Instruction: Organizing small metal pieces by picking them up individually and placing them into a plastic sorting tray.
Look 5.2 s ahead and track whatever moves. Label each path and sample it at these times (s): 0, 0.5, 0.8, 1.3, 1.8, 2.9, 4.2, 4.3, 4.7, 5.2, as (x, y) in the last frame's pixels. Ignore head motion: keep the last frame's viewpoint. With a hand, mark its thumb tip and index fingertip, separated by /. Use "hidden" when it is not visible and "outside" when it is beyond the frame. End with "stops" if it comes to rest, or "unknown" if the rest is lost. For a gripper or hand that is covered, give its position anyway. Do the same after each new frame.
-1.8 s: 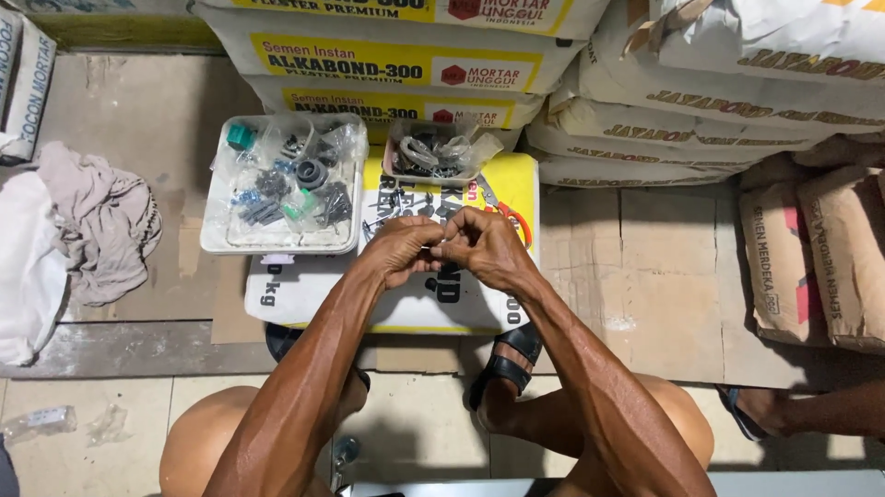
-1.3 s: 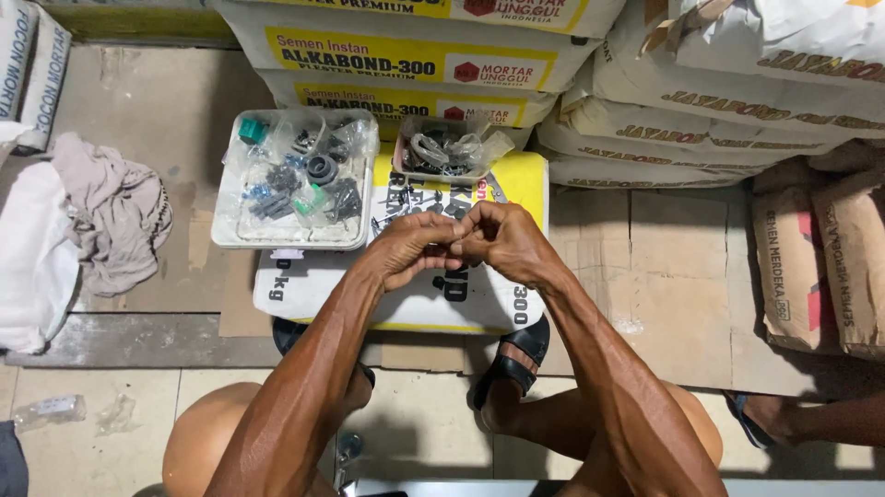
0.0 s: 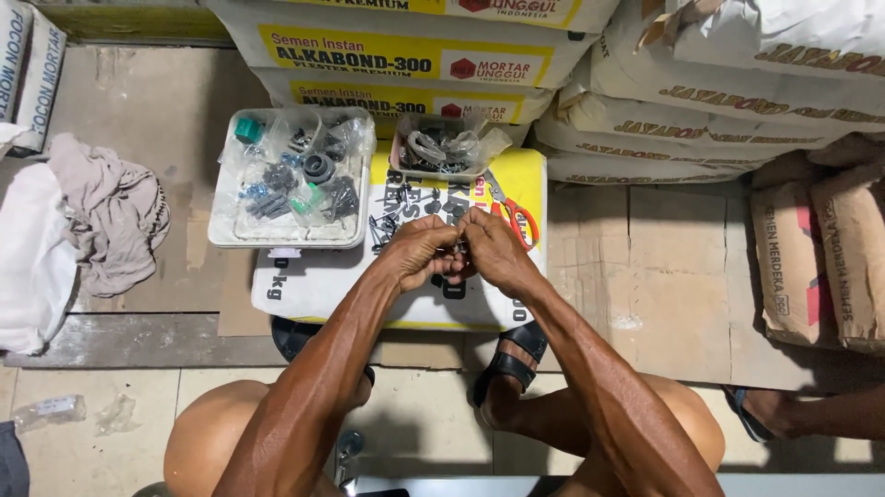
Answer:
small metal screw: (459, 237) hidden hidden hidden hidden (462, 231) (467, 215) (464, 215) (467, 219) (463, 228)
dark round washer: hidden hidden hidden hidden hidden (447, 232) (463, 215) (460, 215) (464, 219) (460, 228)
left hand: (464, 241)/(452, 239) (470, 236)/(452, 238) (425, 225)/(420, 225) (407, 242)/(409, 242) (453, 249)/(454, 256) (446, 226)/(443, 223) (454, 216)/(466, 213) (453, 214)/(464, 211) (454, 219)/(466, 216) (455, 228)/(466, 223)
right hand: (464, 233)/(452, 247) (479, 220)/(467, 236) (522, 210)/(504, 226) (510, 211)/(498, 220) (505, 212)/(498, 218) (479, 233)/(470, 236) (485, 221)/(472, 225) (484, 222)/(469, 226) (487, 224)/(472, 225) (475, 229)/(470, 236)

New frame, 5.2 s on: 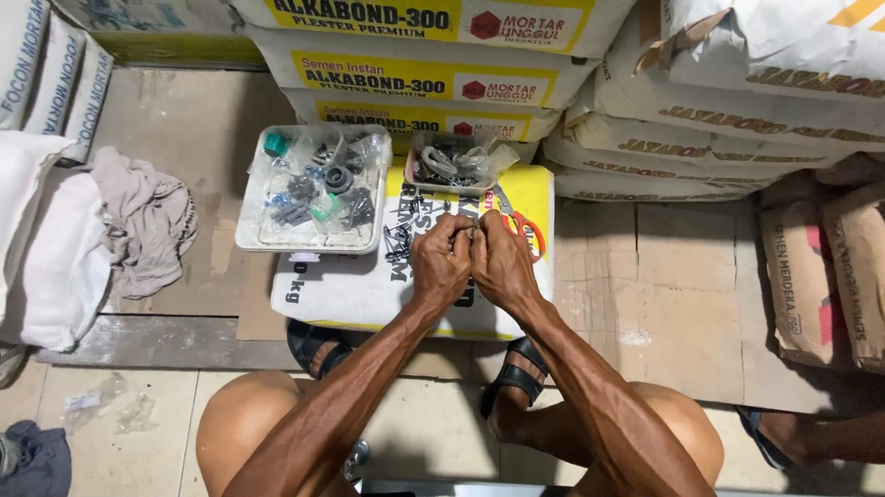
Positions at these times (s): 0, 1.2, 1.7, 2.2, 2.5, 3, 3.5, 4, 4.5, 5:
small metal screw: (470, 232) (478, 214) (482, 197) (481, 203) (454, 212) hidden hidden hidden hidden hidden
dark round washer: (467, 232) (474, 197) (483, 204) (481, 207) (454, 212) hidden hidden hidden hidden hidden
left hand: (463, 232)/(473, 227) (474, 207)/(469, 195) (478, 207)/(482, 200) (478, 214)/(478, 210) (447, 210)/(449, 210) (420, 247)/(422, 245) (419, 216)/(411, 195) (431, 220)/(422, 201) (476, 240)/(484, 219) (477, 246)/(475, 246)
right hand: (482, 233)/(476, 240) (483, 216)/(479, 191) (485, 205)/(486, 199) (483, 204)/(484, 205) (466, 217)/(461, 206) (485, 206)/(480, 199) (495, 208)/(487, 204) (504, 209)/(496, 207) (482, 233)/(481, 228) (473, 239)/(481, 244)

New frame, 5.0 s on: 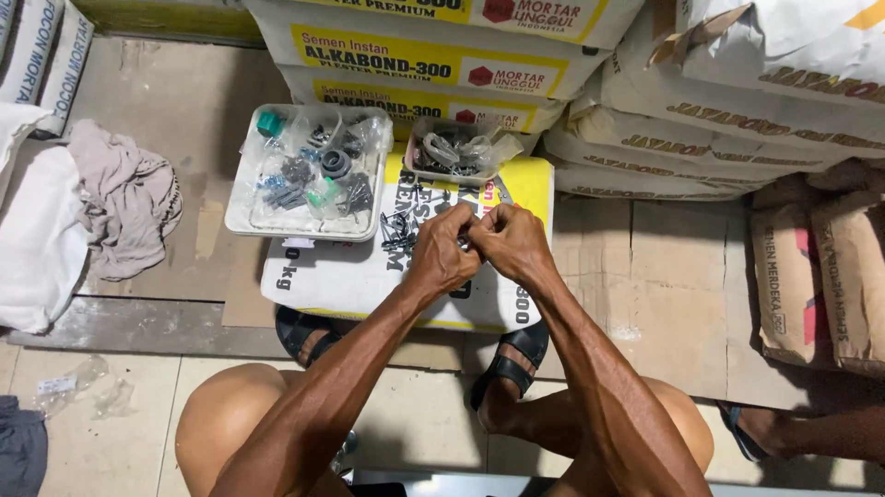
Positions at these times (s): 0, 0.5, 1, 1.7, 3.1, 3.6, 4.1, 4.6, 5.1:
small metal screw: (469, 229) (474, 230) (479, 232) (490, 231) hidden hidden (491, 216) stops
dark round washer: hidden hidden hidden hidden hidden (461, 220) (478, 210) (487, 213) (485, 214)
left hand: (478, 237)/(477, 236) (476, 246)/(486, 234) (486, 237)/(476, 239) (497, 229)/(494, 248) (464, 242)/(461, 242) (473, 218)/(475, 219) (476, 209)/(476, 198) (481, 210)/(484, 202) (473, 216)/(487, 212)
right hand: (474, 229)/(482, 235) (483, 232)/(487, 243) (483, 228)/(484, 237) (493, 224)/(493, 223) (523, 214)/(522, 212) (515, 223)/(516, 216) (503, 221)/(496, 215) (504, 223)/(498, 221) (501, 218)/(490, 226)

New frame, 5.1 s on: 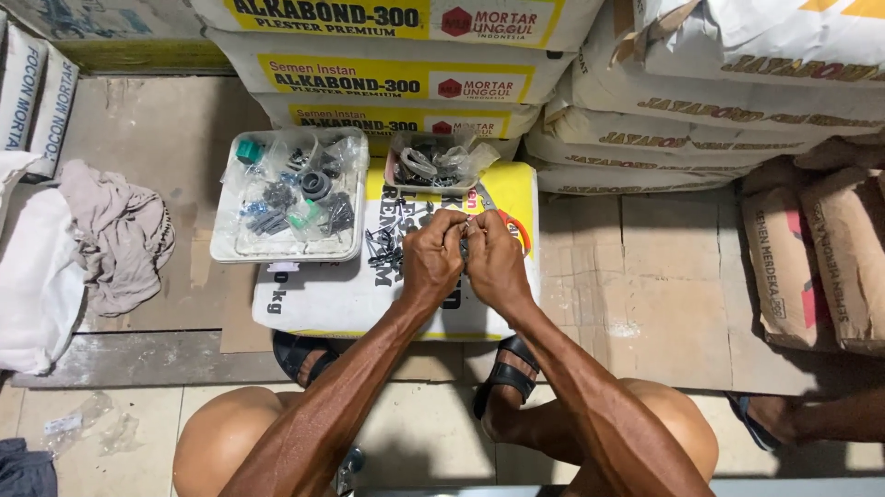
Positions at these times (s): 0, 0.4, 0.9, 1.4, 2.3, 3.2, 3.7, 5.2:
small metal screw: (466, 224) (464, 218) (462, 209) (471, 210) (453, 209) hidden hidden hidden
dark round washer: (463, 225) (464, 217) (464, 205) (469, 205) (453, 209) hidden hidden hidden
left hand: (453, 228)/(466, 223) (460, 224)/(471, 221) (456, 205)/(459, 200) (469, 204)/(462, 194) (443, 197)/(446, 200) (409, 228)/(409, 224) (404, 215)/(407, 211) (454, 224)/(456, 228)
right hand: (479, 228)/(469, 236) (477, 224)/(474, 230) (462, 218)/(464, 191) (463, 218)/(467, 190) (460, 210)/(458, 196) (465, 216)/(456, 211) (480, 220)/(472, 216) (469, 224)/(472, 220)

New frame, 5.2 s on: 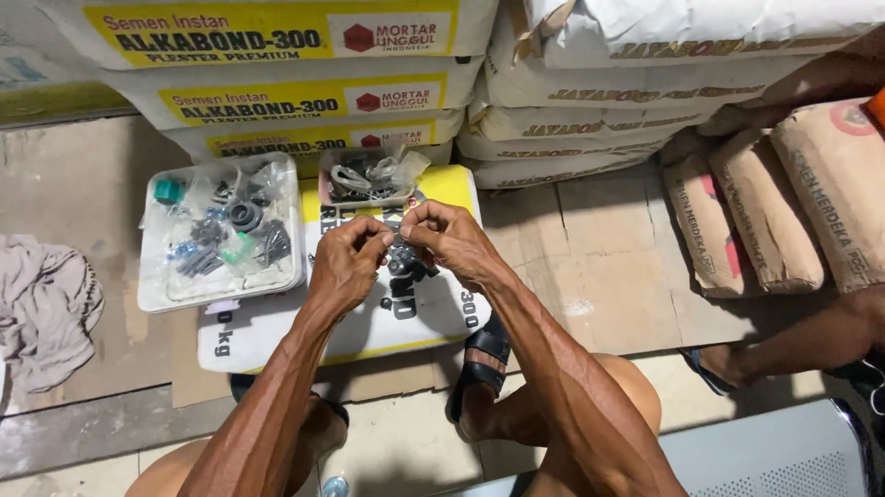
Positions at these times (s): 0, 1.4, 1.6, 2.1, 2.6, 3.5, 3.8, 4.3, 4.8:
small metal screw: (397, 232) (395, 256) (393, 259) (397, 249) (400, 239) hidden hidden (419, 236) (408, 248)
left hand: (387, 236)/(391, 239) (392, 254)/(393, 251) (396, 262)/(393, 254) (398, 255)/(392, 250) (396, 249)/(391, 252) (363, 258)/(363, 260) (397, 268)/(391, 266) (392, 248)/(388, 252) (388, 258)/(386, 255)
right hand: (401, 233)/(403, 228) (395, 261)/(394, 249) (397, 266)/(397, 257) (394, 242)/(396, 254) (417, 237)/(410, 251) (436, 225)/(422, 232) (434, 224)/(424, 230) (427, 234)/(421, 238) (416, 251)/(411, 256)

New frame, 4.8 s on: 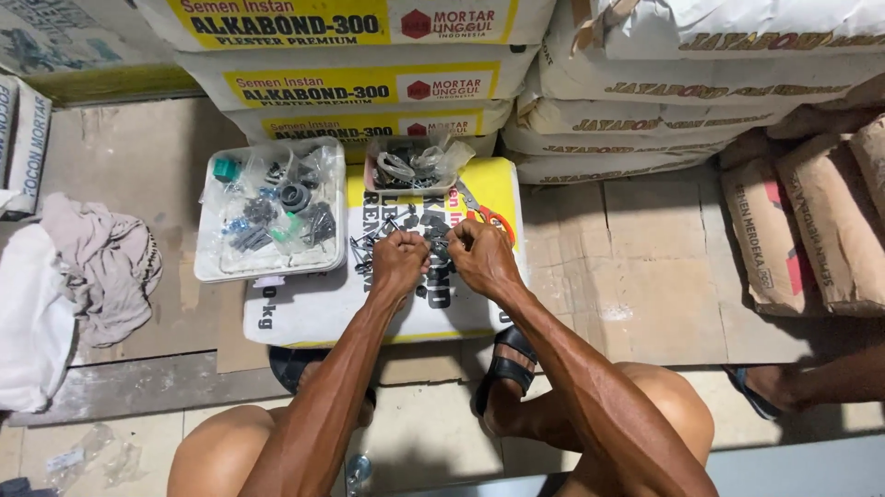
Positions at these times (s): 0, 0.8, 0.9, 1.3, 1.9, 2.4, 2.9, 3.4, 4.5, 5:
small metal screw: (447, 239) (440, 237) (440, 237) (436, 235) (443, 227) (439, 220) (435, 221) (440, 204) (393, 229) hidden
dark round washer: (423, 242) (429, 234) (429, 234) (432, 234) (440, 227) (436, 220) (433, 214) (439, 213) hidden hidden
left hand: (426, 247)/(425, 245) (432, 233)/(427, 228) (433, 233)/(427, 228) (433, 230)/(426, 224) (432, 225)/(437, 220) (432, 226)/(437, 223) (426, 215)/(426, 209) (443, 217)/(437, 211) (395, 256)/(393, 255) (391, 235)/(395, 231)
right hand: (455, 242)/(450, 247) (456, 233)/(450, 235) (453, 233)/(450, 233) (447, 237)/(446, 238) (451, 233)/(447, 234) (444, 223)/(445, 231) (431, 237)/(427, 203) (438, 240)/(441, 209) (436, 239)/(438, 228) (444, 239)/(445, 235)

